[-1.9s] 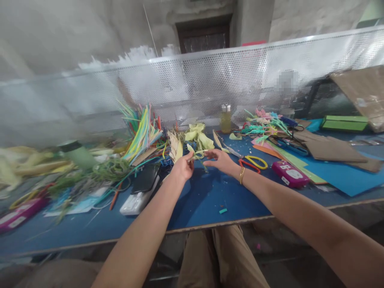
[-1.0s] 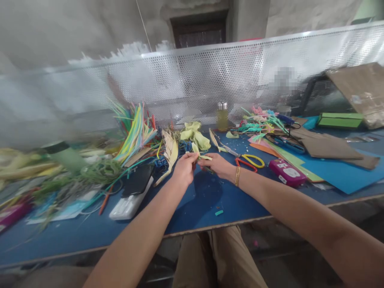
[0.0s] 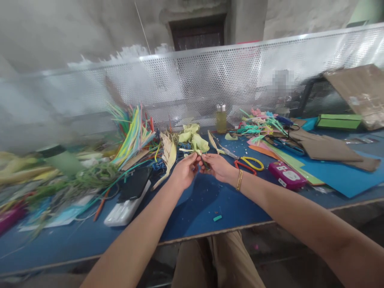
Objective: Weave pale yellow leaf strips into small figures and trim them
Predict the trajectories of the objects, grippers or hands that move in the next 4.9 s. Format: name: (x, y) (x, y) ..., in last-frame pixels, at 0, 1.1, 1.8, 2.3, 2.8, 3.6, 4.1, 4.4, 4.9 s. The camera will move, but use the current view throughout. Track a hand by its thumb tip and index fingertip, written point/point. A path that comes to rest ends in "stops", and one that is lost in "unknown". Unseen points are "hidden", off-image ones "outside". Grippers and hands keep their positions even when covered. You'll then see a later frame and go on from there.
right hand: (200, 155)/(200, 160) (197, 161)/(197, 166) (199, 159)/(198, 163) (197, 163)/(196, 165) (197, 159)/(196, 161) (198, 154)/(200, 159) (197, 153)/(198, 159) (198, 157)/(200, 158) (201, 158)/(200, 161)

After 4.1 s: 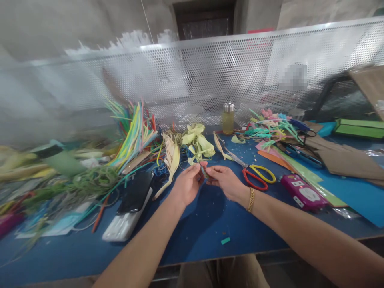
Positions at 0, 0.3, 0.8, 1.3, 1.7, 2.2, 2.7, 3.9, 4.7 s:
woven pale yellow leaf figure: (202, 166) (200, 164) (205, 169) (208, 172) (209, 169) (216, 165) (216, 166) (203, 173) (203, 170)
left hand: (202, 165)/(203, 165) (203, 165)/(203, 164) (208, 168)/(209, 169) (211, 172)/(209, 166) (211, 172)/(206, 163) (213, 173)/(209, 171) (215, 178)/(213, 174) (206, 169)/(201, 171) (205, 171)/(203, 170)
right hand: (206, 169)/(206, 174) (207, 172)/(208, 173) (209, 173)/(209, 176) (215, 167)/(213, 169) (211, 170)/(210, 169) (212, 171)/(215, 175) (217, 176)/(222, 174) (216, 162)/(219, 158) (202, 177)/(209, 182)

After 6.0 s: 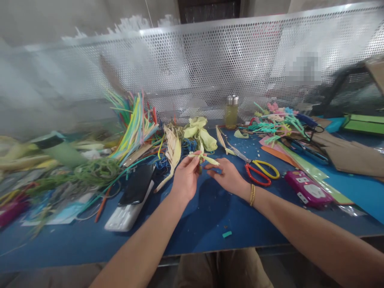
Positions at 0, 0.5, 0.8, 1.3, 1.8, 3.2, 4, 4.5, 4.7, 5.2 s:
woven pale yellow leaf figure: (203, 158) (206, 158) (210, 160) (215, 162) (217, 160) (214, 170) (217, 170) (221, 167) (221, 171) (209, 164)
left hand: (202, 158)/(200, 154) (209, 161)/(204, 158) (211, 164)/(207, 160) (214, 166)/(209, 163) (215, 165)/(209, 165) (216, 168)/(214, 174) (222, 171)/(221, 175) (223, 174)/(218, 162) (222, 171)/(219, 167) (212, 164)/(209, 164)
right hand: (210, 171)/(206, 171) (213, 165)/(208, 162) (212, 162)/(216, 164) (212, 162)/(216, 164) (215, 158)/(223, 164) (212, 163)/(216, 169) (217, 156)/(221, 160) (221, 154)/(225, 159) (218, 158)/(222, 162) (216, 155)/(216, 173)

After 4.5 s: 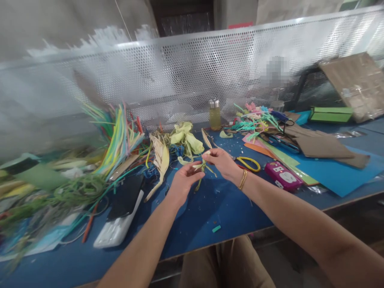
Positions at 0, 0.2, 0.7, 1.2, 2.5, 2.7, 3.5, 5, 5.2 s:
woven pale yellow leaf figure: (203, 168) (203, 171) (193, 167) (194, 170) (192, 168) (194, 167) (198, 164) stops
left hand: (205, 174)/(201, 163) (204, 171)/(202, 167) (195, 166)/(193, 166) (200, 169)/(197, 173) (196, 168)/(195, 170) (198, 168)/(196, 167) (197, 170)/(194, 170) (188, 163)/(188, 168) (183, 160)/(190, 167)
right hand: (201, 156)/(206, 160) (199, 160)/(204, 163) (199, 157)/(201, 174) (199, 167)/(202, 171) (201, 163)/(203, 168) (194, 169)/(197, 172) (196, 164)/(200, 166) stops

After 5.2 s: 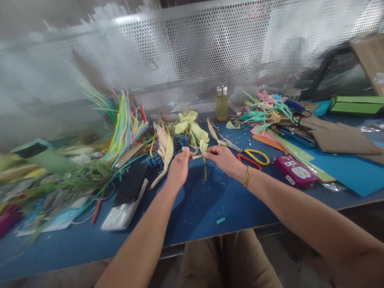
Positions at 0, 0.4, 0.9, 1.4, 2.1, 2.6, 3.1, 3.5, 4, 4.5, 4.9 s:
woven pale yellow leaf figure: (203, 155) (201, 158) (202, 155) (204, 155) (203, 158) (205, 160) (203, 166) (202, 174) stops
pale yellow leaf strip: (187, 151) (187, 151) (187, 151) (187, 151) (187, 151) (187, 151) (187, 151) (187, 151) (187, 151) (185, 151) (180, 139)
left hand: (187, 150)/(195, 157) (200, 156)/(199, 165) (202, 156)/(200, 160) (207, 163)/(204, 162) (208, 162)/(202, 158) (207, 161)/(205, 161) (204, 163)/(202, 168) (201, 168)/(194, 164) (190, 158)/(189, 162) (182, 161)/(183, 165) (174, 144)/(177, 148)
right hand: (202, 155)/(204, 158) (199, 158)/(202, 162) (201, 155)/(203, 157) (202, 154)/(205, 157) (203, 157)/(206, 156) (202, 156)/(207, 159) (202, 154)/(206, 156) (203, 129)/(205, 131) (191, 135)/(195, 136) (187, 142)/(192, 142) (180, 145)/(182, 145)

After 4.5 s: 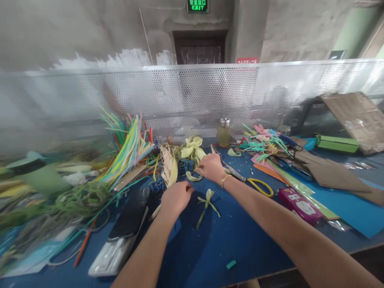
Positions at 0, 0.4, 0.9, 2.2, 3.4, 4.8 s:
pale yellow leaf strip: (193, 178) (192, 166) (199, 177) (201, 172) (199, 174) (192, 171)
left hand: (193, 189)/(192, 192) (188, 172)/(189, 175) (197, 176)/(196, 172) (196, 174)/(190, 165) (191, 171)/(186, 174) (176, 166)/(175, 168)
right hand: (198, 169)/(201, 169) (193, 173)/(194, 172) (202, 181)/(206, 181) (211, 170)/(214, 172) (213, 171)/(215, 173) (218, 173)/(219, 175)

